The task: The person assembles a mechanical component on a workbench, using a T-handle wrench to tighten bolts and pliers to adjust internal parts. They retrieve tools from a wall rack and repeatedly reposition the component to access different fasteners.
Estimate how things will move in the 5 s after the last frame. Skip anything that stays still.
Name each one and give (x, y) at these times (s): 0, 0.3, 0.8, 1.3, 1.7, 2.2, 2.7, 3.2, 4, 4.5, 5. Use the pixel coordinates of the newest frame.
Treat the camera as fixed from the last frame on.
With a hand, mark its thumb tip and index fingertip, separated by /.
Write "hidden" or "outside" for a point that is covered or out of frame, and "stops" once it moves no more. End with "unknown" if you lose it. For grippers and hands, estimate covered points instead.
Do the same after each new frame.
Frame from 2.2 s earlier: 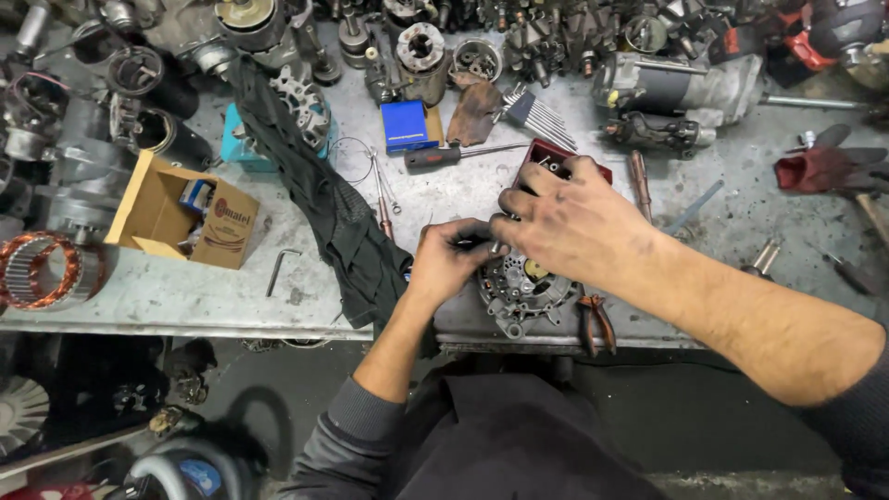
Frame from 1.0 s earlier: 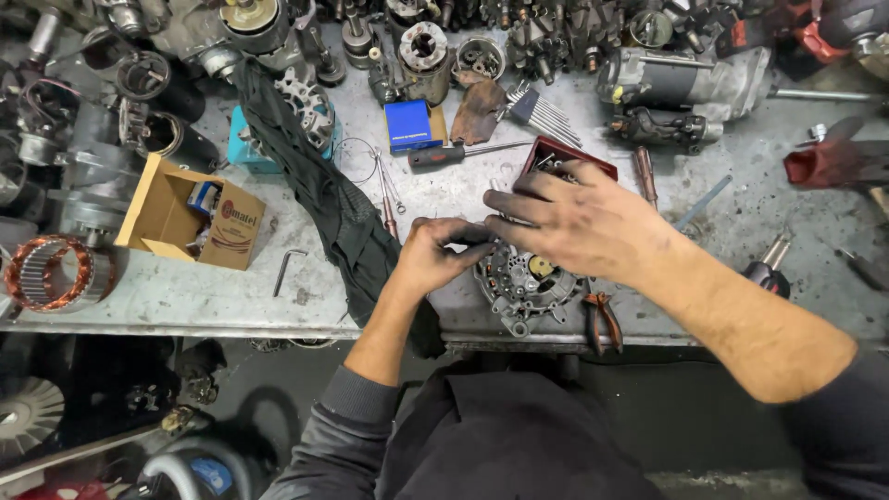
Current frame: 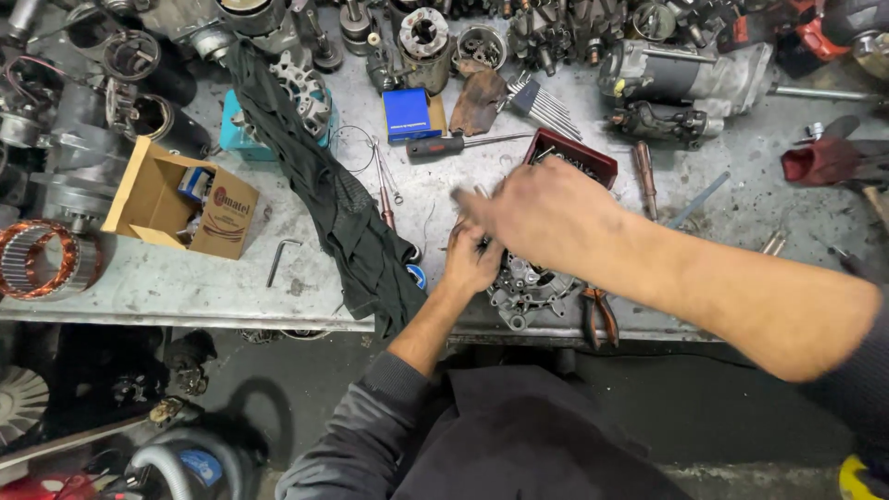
steel T-handle wrench: (485, 218) (492, 229) (486, 217) (496, 229) (497, 241) (502, 237) (498, 228) (496, 198) (493, 205) (534, 305) (545, 292)
left hand: (502, 238)/(502, 226) (505, 250)/(506, 222) (514, 236)/(513, 211) (512, 240)/(504, 225) (514, 247)/(513, 219) (514, 240)/(511, 221) (513, 231)/(511, 220) (517, 232)/(512, 221) (516, 238)/(505, 229) (535, 323)/(532, 295) (530, 326)/(532, 300)
right hand: (516, 222)/(473, 182) (534, 246)/(526, 215) (544, 254)/(503, 241) (505, 223)/(517, 201) (536, 243)/(526, 220) (549, 245)/(544, 221) (539, 230)/(512, 210) (515, 215)/(512, 185) (533, 223)/(545, 222) (578, 310)/(549, 289) (588, 323)/(543, 273)

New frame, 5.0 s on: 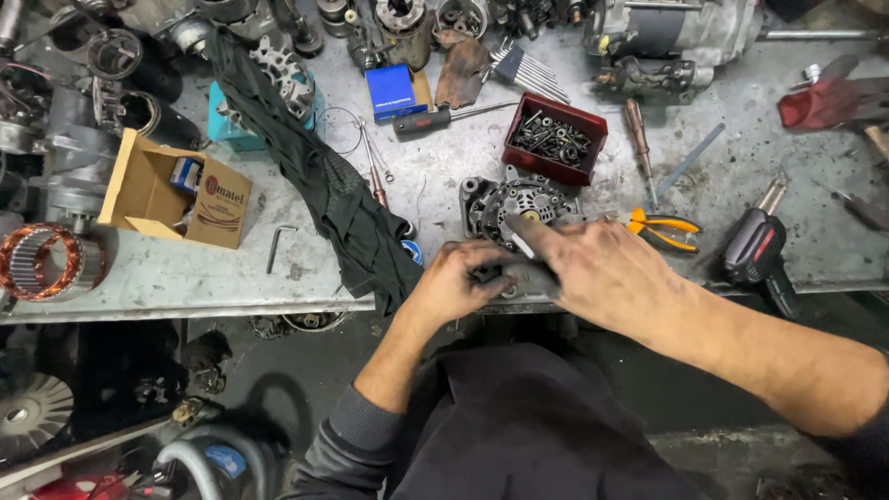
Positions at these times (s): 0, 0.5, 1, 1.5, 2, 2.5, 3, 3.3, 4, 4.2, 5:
steel T-handle wrench: (522, 247) (520, 244) (539, 255) (524, 269) (528, 275) (510, 285) (526, 286) (516, 251) (517, 257) (542, 299) (514, 273)
left hand: (512, 285)/(513, 258) (510, 282)/(514, 256) (511, 279)/(512, 253) (516, 283)/(496, 243) (510, 283)/(503, 258) (508, 287)/(503, 257) (509, 286)/(506, 263) (513, 288)/(518, 266) (520, 292)/(524, 270) (519, 293)/(521, 269) (518, 294)/(517, 264)
right hand: (564, 272)/(517, 226) (576, 261)/(566, 245) (546, 281)/(534, 245) (518, 287)/(519, 262) (537, 294)/(555, 225) (559, 277)/(518, 241) (545, 283)/(514, 255) (523, 287)/(534, 252) (537, 272)/(514, 223) (554, 299)/(542, 273) (531, 287)/(509, 243)

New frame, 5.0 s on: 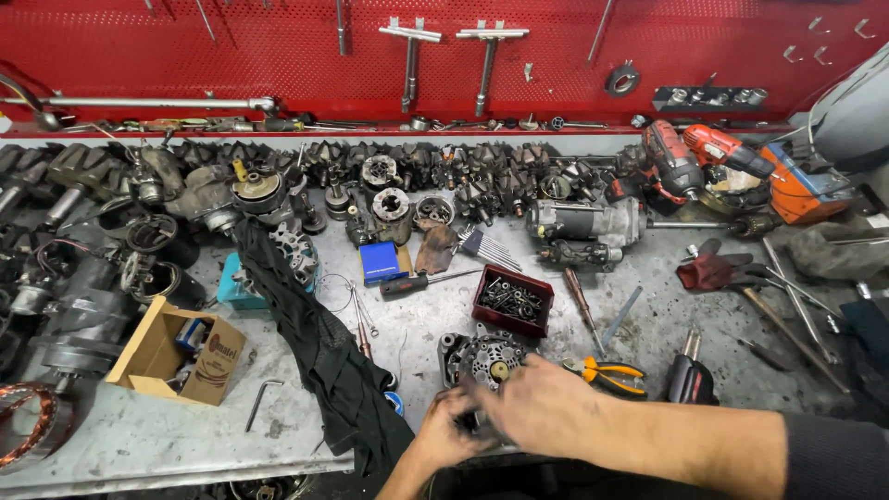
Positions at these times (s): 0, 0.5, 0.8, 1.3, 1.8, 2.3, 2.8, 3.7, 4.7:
steel T-handle wrench: (489, 414) (495, 423) (505, 430) (527, 382) (526, 364) (539, 385) (531, 390) (536, 401) (541, 395)
left hand: (495, 438)/(491, 408) (499, 445)/(460, 374) (493, 446)/(469, 381) (509, 424)/(478, 375) (522, 415)/(508, 382) (525, 407)/(517, 389) (525, 413)/(514, 394) (523, 412)/(516, 392) (543, 418)/(504, 376)
right hand: (504, 421)/(482, 384) (513, 439)/(482, 416) (531, 424)/(511, 400) (554, 409)/(514, 369) (551, 379)/(534, 365) (531, 368)/(523, 339) (513, 379)/(524, 357) (553, 413)/(520, 375) (515, 366)/(523, 352)

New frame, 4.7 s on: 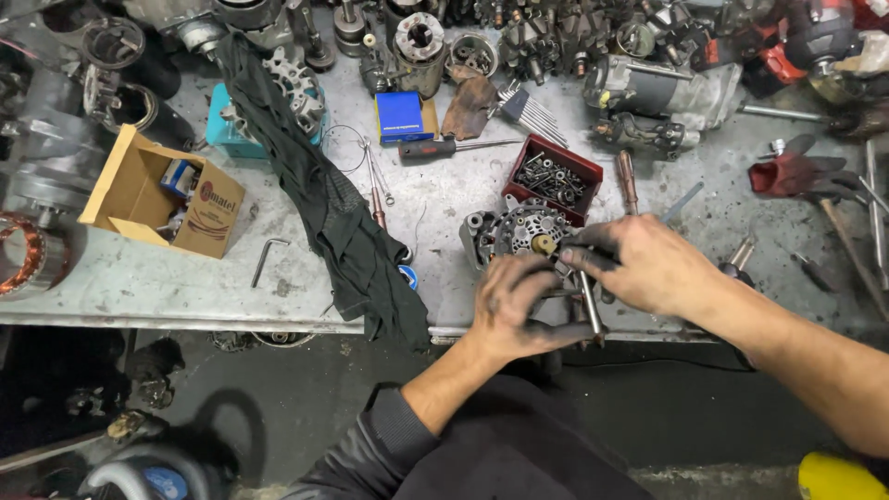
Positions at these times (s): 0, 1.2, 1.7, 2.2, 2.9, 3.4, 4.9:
metal alternator assembly: (524, 244) (541, 237) (536, 239) (531, 249) (531, 239) (528, 249) (530, 247)
steel T-handle wrench: (588, 299) (585, 290) (586, 272) (582, 278) (576, 285) (574, 332) (558, 304)
left hand: (583, 323)/(549, 273) (601, 334)/(597, 257) (573, 299)/(624, 282) (600, 375)/(601, 348) (590, 299)/(621, 285) (600, 356)/(598, 333) (565, 261)/(572, 262)
right hand: (563, 263)/(571, 247) (566, 378)/(560, 346) (545, 297)/(592, 230) (549, 295)/(588, 226) (532, 307)/(555, 250) (560, 292)/(570, 247) (591, 291)/(590, 234)

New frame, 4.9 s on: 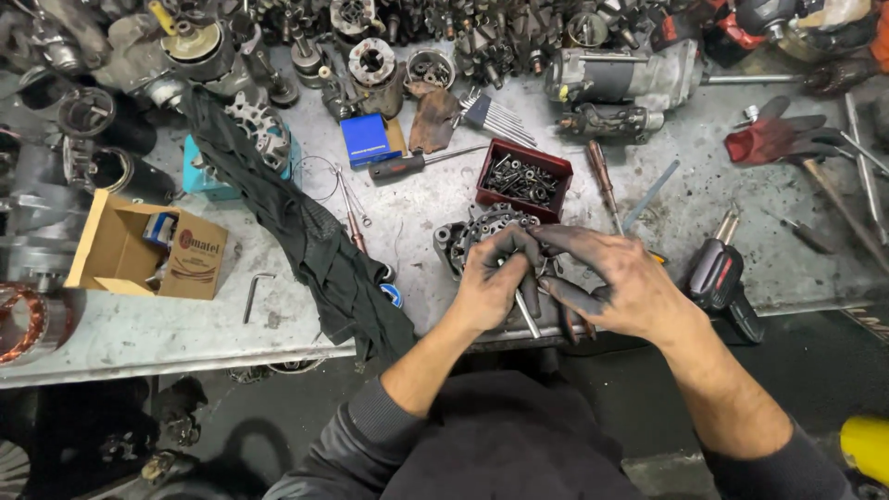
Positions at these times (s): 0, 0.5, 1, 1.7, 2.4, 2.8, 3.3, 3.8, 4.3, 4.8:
steel T-handle wrench: (521, 303) (534, 305) (537, 300) (534, 300) (532, 285) (545, 291) (537, 292) (533, 301) (525, 267) (525, 283)
left hand: (525, 258)/(532, 259) (535, 255)/(546, 252) (544, 266)/(551, 233) (537, 248)/(558, 238) (518, 311)/(523, 286) (515, 320)/(524, 288) (505, 318)/(523, 286) (500, 316)/(521, 290) (502, 317)/(521, 287) (497, 322)/(520, 294)
right hand: (548, 287)/(538, 231) (562, 300)/(551, 244) (577, 322)/(539, 284) (570, 302)/(538, 274) (573, 294)/(527, 262) (521, 274)/(528, 236) (537, 295)/(534, 266) (550, 311)/(513, 291) (542, 285)/(534, 256) (572, 313)/(535, 298)

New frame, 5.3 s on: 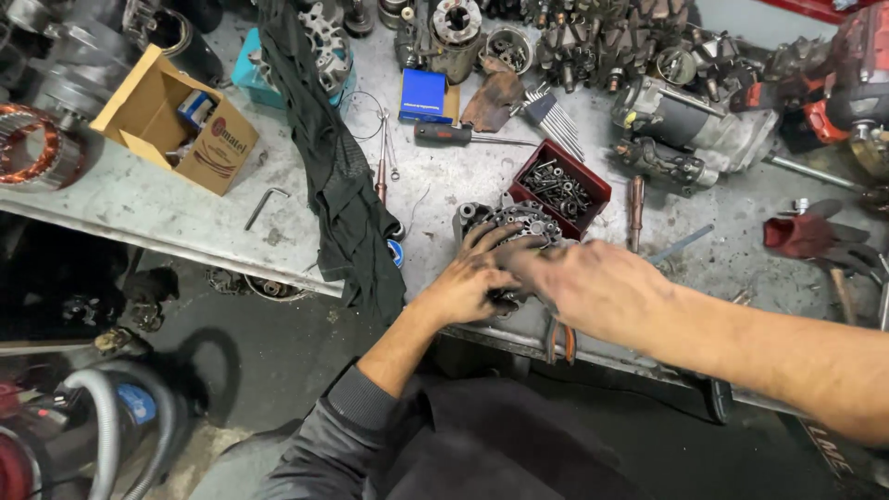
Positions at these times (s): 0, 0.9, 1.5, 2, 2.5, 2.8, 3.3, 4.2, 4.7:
steel T-handle wrench: (543, 285) (537, 305) (564, 255) (534, 268) (523, 280) (527, 245) (522, 235) (520, 266) (596, 263)
left hand: (501, 313)/(524, 292) (466, 298)/(548, 211) (503, 310)/(497, 207) (489, 306)/(476, 241) (494, 297)/(472, 241) (492, 294)/(473, 232) (477, 286)/(494, 196) (448, 290)/(525, 220) (531, 318)/(527, 205)
right hand: (559, 286)/(526, 240) (561, 309)/(545, 282) (594, 263)/(549, 246) (552, 282)/(528, 265) (541, 300)/(514, 258) (554, 287)/(518, 216) (514, 247)/(508, 209) (538, 271)/(542, 255) (568, 221)/(584, 220)

